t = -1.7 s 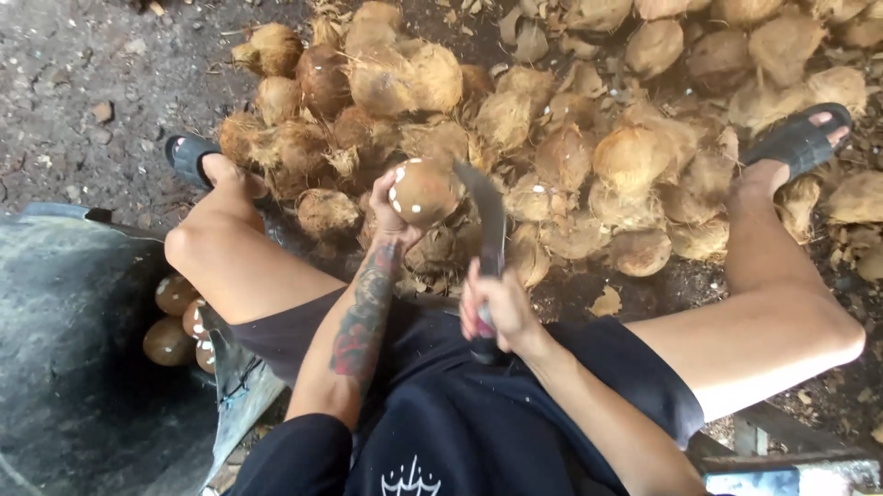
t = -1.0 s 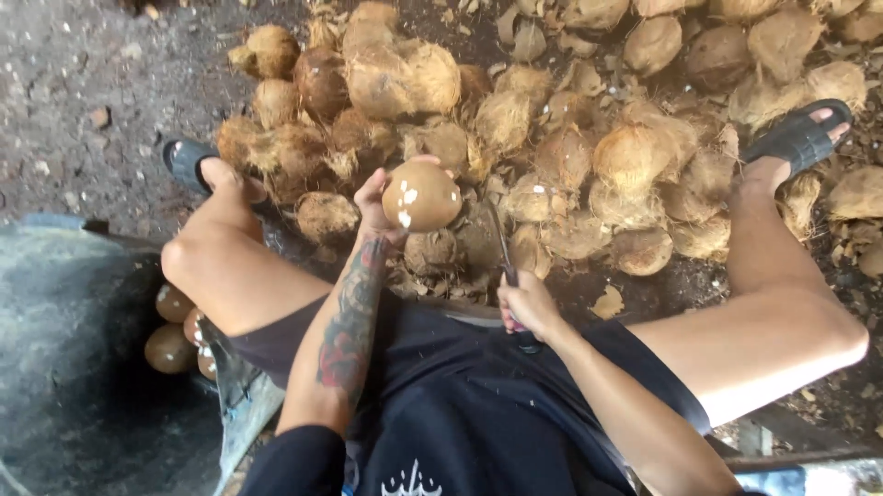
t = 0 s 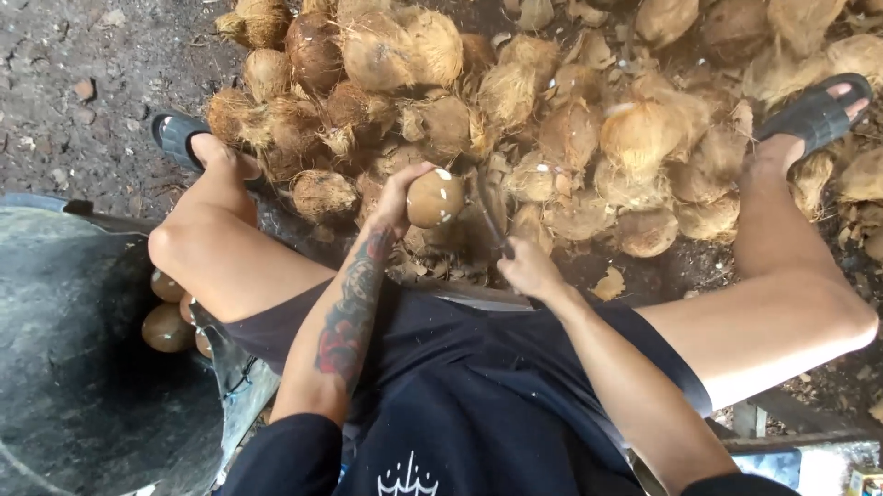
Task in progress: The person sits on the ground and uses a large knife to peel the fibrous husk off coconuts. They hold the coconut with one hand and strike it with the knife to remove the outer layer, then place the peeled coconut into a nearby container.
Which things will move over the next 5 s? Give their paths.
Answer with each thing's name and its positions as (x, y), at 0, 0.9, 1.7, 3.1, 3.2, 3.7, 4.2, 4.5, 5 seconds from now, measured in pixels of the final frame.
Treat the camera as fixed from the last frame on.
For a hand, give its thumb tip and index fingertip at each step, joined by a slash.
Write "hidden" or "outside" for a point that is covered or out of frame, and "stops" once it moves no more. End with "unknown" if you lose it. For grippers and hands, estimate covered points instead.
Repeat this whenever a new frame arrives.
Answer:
large curved knife: (494, 227) (510, 169) (530, 219) (530, 219) (530, 219) (530, 219) (515, 196) (585, 124) outside
peeled brown coconut with white nicks: (433, 198) (435, 202) (35, 293) hidden hidden (176, 365) stops
pale fibrous coconut: (642, 136) (642, 136) (642, 136) (642, 136) (642, 136) (642, 136) (642, 136) (642, 136) (648, 165)
left hand: (428, 160)/(438, 165) (430, 168)/(439, 178) (17, 277)/(57, 264) (26, 290)/(18, 293) outside (419, 171)/(415, 161) (412, 218)/(408, 205) (464, 186)/(452, 175) (698, 153)/(650, 95)
right hand: (496, 269)/(494, 259) (489, 186)/(489, 187) (45, 281)/(48, 284) (10, 178)/(17, 186) (86, 95)/(106, 117) (585, 183)/(580, 184) (513, 235)/(520, 227) (584, 169)/(578, 155) outside

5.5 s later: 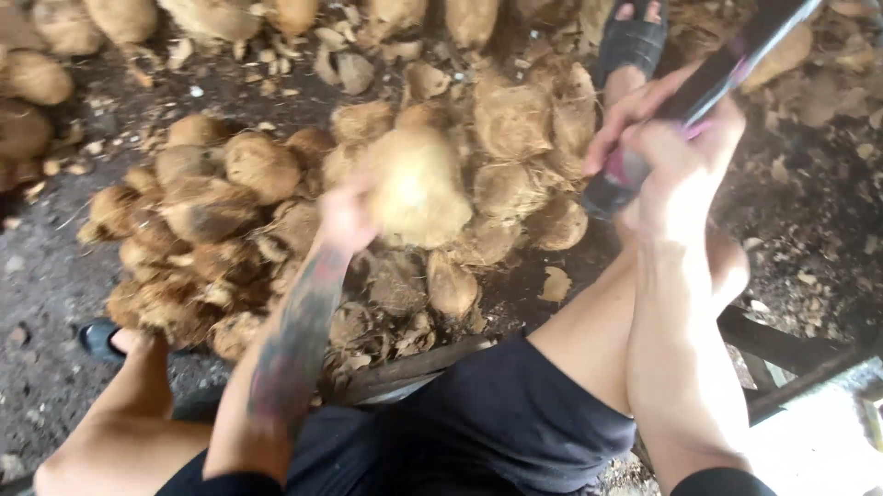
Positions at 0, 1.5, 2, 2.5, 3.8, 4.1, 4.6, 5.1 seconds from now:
large curved knife: (717, 80) (408, 272) (426, 242) (434, 302) stops
pale fibrous coconut: (414, 187) (302, 295) (336, 329) (329, 345) (323, 312) (303, 327) (276, 315) (292, 324)
left hand: (370, 178)/(385, 141) (205, 299)/(263, 265) (281, 316)/(312, 307) (292, 306)/(337, 296) (285, 291)/(306, 281) (252, 298)/(302, 277) (221, 304)/(259, 281) (266, 328)/(284, 234)
right hand: (621, 137)/(633, 126) (397, 305)/(396, 314) (436, 276)/(452, 273) (254, 343)/(260, 351) (247, 303)/(274, 315) (251, 283)/(275, 339) (289, 233)/(294, 314) (256, 174)/(249, 275)

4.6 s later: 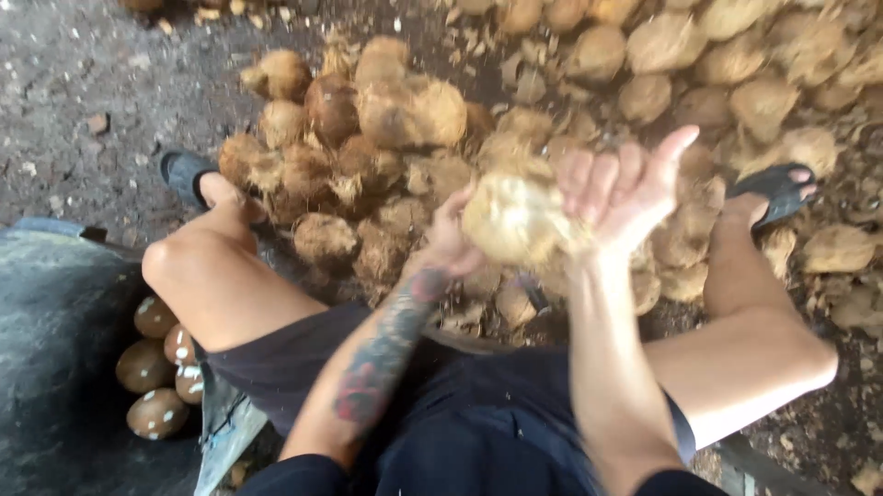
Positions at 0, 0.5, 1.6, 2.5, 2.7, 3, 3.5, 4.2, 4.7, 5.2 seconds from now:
large curved knife: (530, 289) (530, 289) (530, 289) (530, 289) (530, 289) (530, 289) (530, 289) (530, 289) (530, 289) (518, 253)
pale fibrous coconut: (512, 218) (515, 232) (531, 256) (479, 244) (488, 224) (501, 198) (495, 239) (466, 238) (427, 207) (426, 215)
bunch of husk fiber strips: hidden (569, 189) (729, 84) (577, 223) (581, 201) (583, 171) (560, 223) (762, 174) (720, 201) (720, 201)
left hand: (482, 185)/(516, 185) (530, 219)/(534, 163) (499, 219)/(545, 208) (449, 209)/(490, 214) (450, 200)/(492, 194) (466, 178)/(506, 179) (491, 200)/(515, 202) (440, 207)/(470, 210) (404, 167)/(430, 177) (393, 165)/(438, 175)
right hand: (707, 148)/(631, 210) (694, 100)/(621, 164) outside (497, 259)/(499, 256) (527, 211)/(517, 213) (554, 166)/(550, 164) (594, 161)/(576, 172) (801, 194)/(825, 217) (744, 210)/(795, 219) (506, 297)/(525, 274)

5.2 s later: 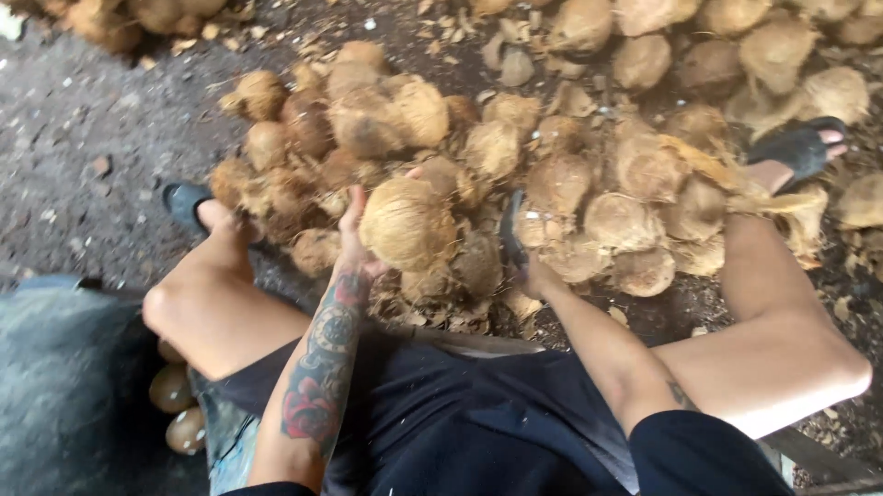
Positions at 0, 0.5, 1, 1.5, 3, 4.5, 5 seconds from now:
large curved knife: (513, 245) (530, 259) (454, 313) (468, 308) (457, 317) (464, 321) (471, 303)
pale fibrous coconut: (406, 223) (406, 226) (413, 239) (419, 245) (414, 243) (421, 213) (428, 247)
left hand: (363, 177)/(415, 179) (364, 196)/(413, 196) (393, 219)/(416, 215) (404, 218)/(424, 219) (390, 218)/(417, 212) (361, 198)/(413, 182) (404, 219)/(429, 216)
right hand: (507, 290)/(525, 264) (529, 279)/(535, 284) (473, 342)/(484, 357) (477, 332)/(487, 343) (477, 352)/(485, 365) (467, 350)/(470, 344) (478, 330)/(486, 344)

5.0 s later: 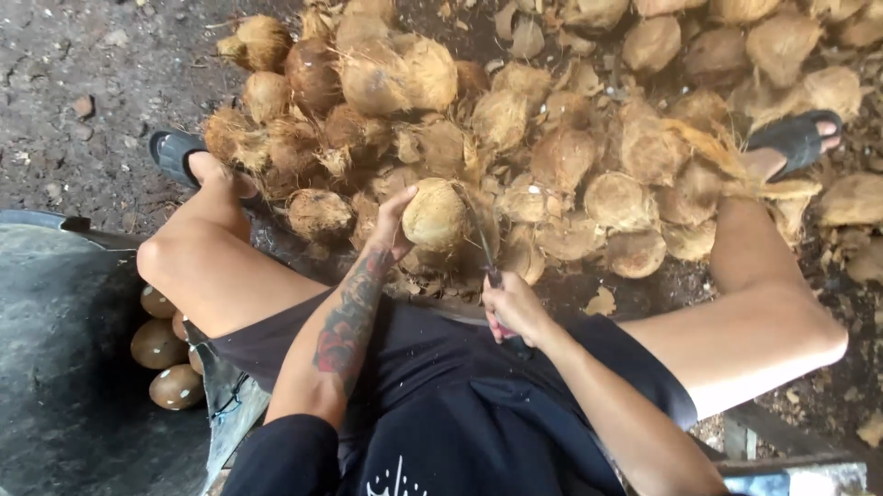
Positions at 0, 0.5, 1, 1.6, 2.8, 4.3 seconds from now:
large curved knife: (488, 258) (552, 243) (506, 251) (509, 267) (523, 256) (490, 259)
pale fibrous coconut: (435, 214) (430, 194) (420, 196) (398, 197) (404, 187) (419, 200)
left hand: (414, 182)/(437, 183) (393, 160)/(432, 158) (375, 163)/(417, 161) (350, 158)/(397, 159) (349, 153)/(394, 147) (397, 182)/(409, 178)
right hand: (481, 297)/(489, 310) (479, 317)/(491, 320) (492, 284)/(496, 290) (505, 297)/(506, 301) (506, 287)/(508, 307) (492, 298)/(492, 298)

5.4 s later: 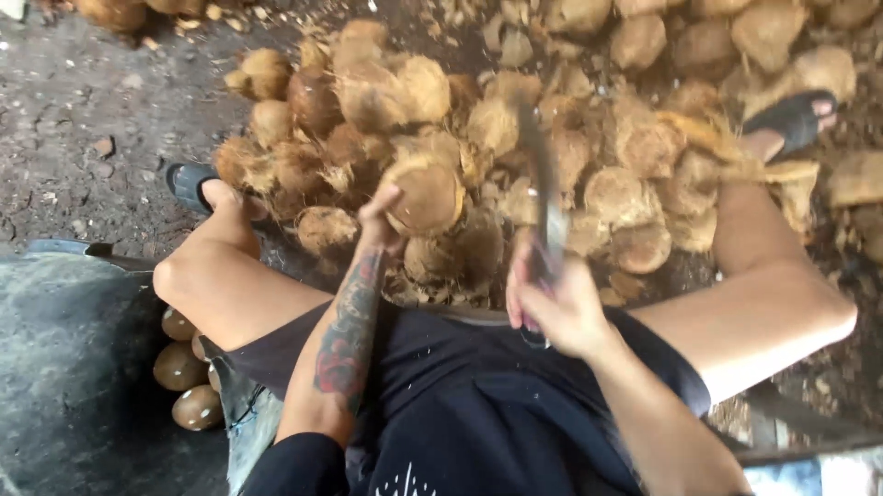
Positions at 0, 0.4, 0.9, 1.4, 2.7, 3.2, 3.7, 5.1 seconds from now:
large curved knife: (546, 220) (500, 261) (479, 268) (473, 241) (492, 260) (486, 261) (485, 243) (659, 359)
left hand: (398, 189)/(405, 165) (399, 192)/(398, 155) (407, 191)/(390, 154) (398, 184)/(396, 150) (378, 168)/(405, 165) (391, 175)/(415, 177) (396, 179)/(416, 179) (399, 176)/(395, 164)
right hand: (509, 280)/(512, 295) (496, 290)/(501, 304) (481, 298)/(484, 303) (482, 283)/(490, 301) (488, 290)/(493, 300) (489, 288)/(491, 278) (489, 286)/(485, 289) (510, 318)/(513, 302)

